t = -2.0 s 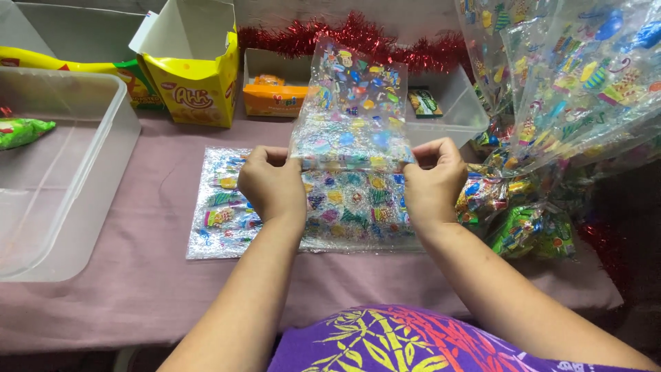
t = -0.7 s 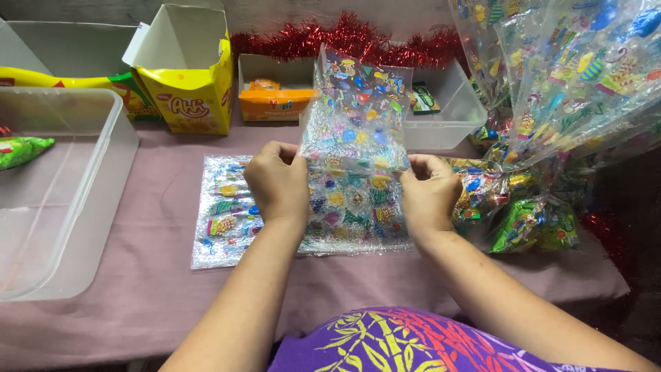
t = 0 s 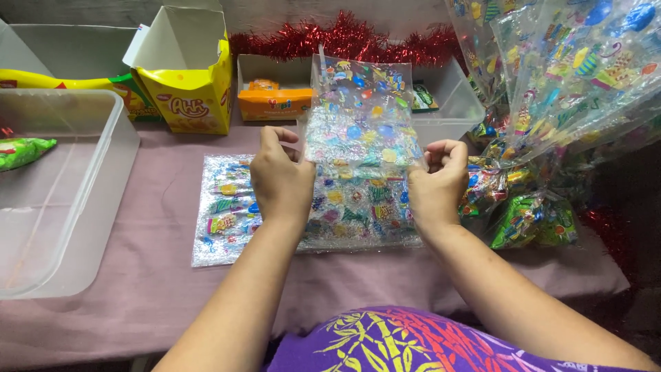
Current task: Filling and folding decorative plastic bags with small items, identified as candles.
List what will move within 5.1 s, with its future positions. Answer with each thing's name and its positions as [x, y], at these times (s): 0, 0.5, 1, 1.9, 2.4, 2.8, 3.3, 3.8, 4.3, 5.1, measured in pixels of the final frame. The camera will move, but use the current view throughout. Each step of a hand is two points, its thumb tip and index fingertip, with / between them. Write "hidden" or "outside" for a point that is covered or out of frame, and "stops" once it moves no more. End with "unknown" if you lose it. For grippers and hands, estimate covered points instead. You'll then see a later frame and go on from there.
clear plastic bag with balloon print: [362, 119] [362, 118] [362, 119] [379, 171] [383, 205] [343, 164] [384, 177] [374, 153] [403, 176] [371, 151]
left hand: [304, 157]/[295, 143] [307, 154]/[307, 153] [316, 155]/[319, 133] [368, 104]/[350, 52] [370, 148]/[366, 158] [317, 95]/[312, 99] [359, 61]/[350, 98] [303, 71]/[301, 99] [298, 38]/[307, 106] [313, 106]/[315, 110]
right hand: [419, 167]/[431, 150] [421, 165]/[435, 145] [415, 161]/[414, 153] [436, 134]/[428, 123] [425, 144]/[410, 134] [437, 120]/[433, 130] [442, 84]/[445, 80] [407, 134]/[406, 124] [412, 146]/[393, 146] [401, 110]/[394, 102]

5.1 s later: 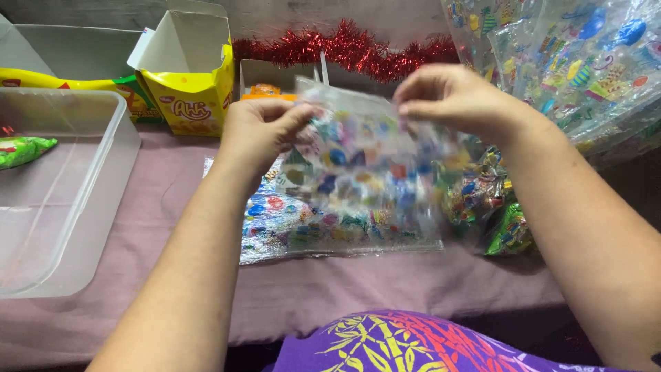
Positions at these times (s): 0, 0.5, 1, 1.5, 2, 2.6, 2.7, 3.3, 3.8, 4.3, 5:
clear plastic bag with balloon print: [372, 155] [341, 116] [347, 113] [353, 110] [369, 106] [395, 75] [384, 81] [357, 124] [367, 127] [368, 128] [341, 118]
left hand: [316, 109]/[317, 113] [293, 134]/[290, 153] [302, 142]/[301, 153] [300, 141]/[300, 154] [311, 129]/[313, 139] [392, 134]/[384, 55] [382, 121]/[375, 52] [305, 172]/[303, 142] [317, 176]/[313, 170] [320, 168]/[316, 145] [298, 163]/[288, 138]
right hand: [401, 115]/[394, 107] [342, 180]/[367, 131] [399, 160]/[419, 142] [401, 155]/[397, 152] [417, 139]/[423, 140] [417, 111]/[410, 89] [391, 114]/[406, 80] [391, 171]/[398, 132] [397, 165]/[417, 145] [404, 158]/[426, 133] [396, 149]/[399, 141]

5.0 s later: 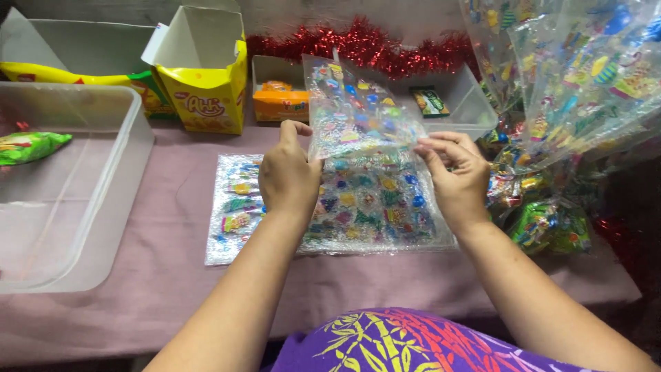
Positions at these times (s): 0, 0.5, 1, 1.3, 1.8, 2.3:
clear plastic bag with balloon print: [359, 116] [351, 101] [337, 110] [340, 108] [333, 108] [328, 108]
left hand: [314, 161]/[305, 136] [318, 158]/[333, 125] [296, 153]/[276, 122] [289, 151]/[290, 149] [285, 144]/[276, 117] [287, 149]/[282, 115]
right hand: [415, 148]/[418, 139] [363, 149]/[347, 119] [397, 156]/[418, 133] [387, 155]/[390, 132] [384, 140]/[383, 127] [372, 141]/[378, 147]

